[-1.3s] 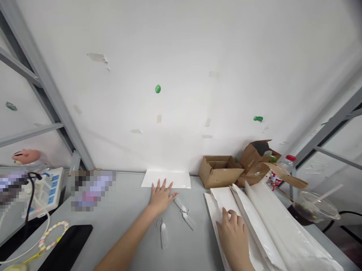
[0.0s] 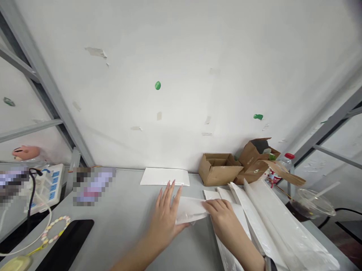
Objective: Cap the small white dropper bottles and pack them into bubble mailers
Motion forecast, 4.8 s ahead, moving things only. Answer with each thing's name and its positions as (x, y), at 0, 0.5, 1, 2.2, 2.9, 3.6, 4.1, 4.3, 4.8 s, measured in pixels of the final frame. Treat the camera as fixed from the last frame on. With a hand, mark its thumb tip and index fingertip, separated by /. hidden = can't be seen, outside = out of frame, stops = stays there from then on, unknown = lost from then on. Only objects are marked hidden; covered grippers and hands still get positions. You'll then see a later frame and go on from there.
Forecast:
white bubble mailer: (190, 210) (178, 176) (160, 170) (165, 176) stops
white bubble mailer: (222, 239) (222, 239) (222, 239) (222, 239) (222, 206) (167, 178) (185, 221) (190, 193) (175, 182)
left hand: (189, 222)/(182, 188) (175, 195)/(172, 186) (172, 186)/(165, 170) (158, 179)/(166, 172) (182, 197)/(182, 183) (154, 176)/(145, 169) (173, 224)/(180, 212) (161, 207)/(165, 192) (185, 215)/(176, 179)
right hand: (212, 210)/(202, 204) (197, 199)/(195, 179) (210, 194)/(205, 186) (220, 208)/(225, 202) (226, 210)/(222, 212) (196, 221)/(191, 217) (203, 188)/(193, 182) (188, 179)/(191, 168) (167, 183)/(182, 159)

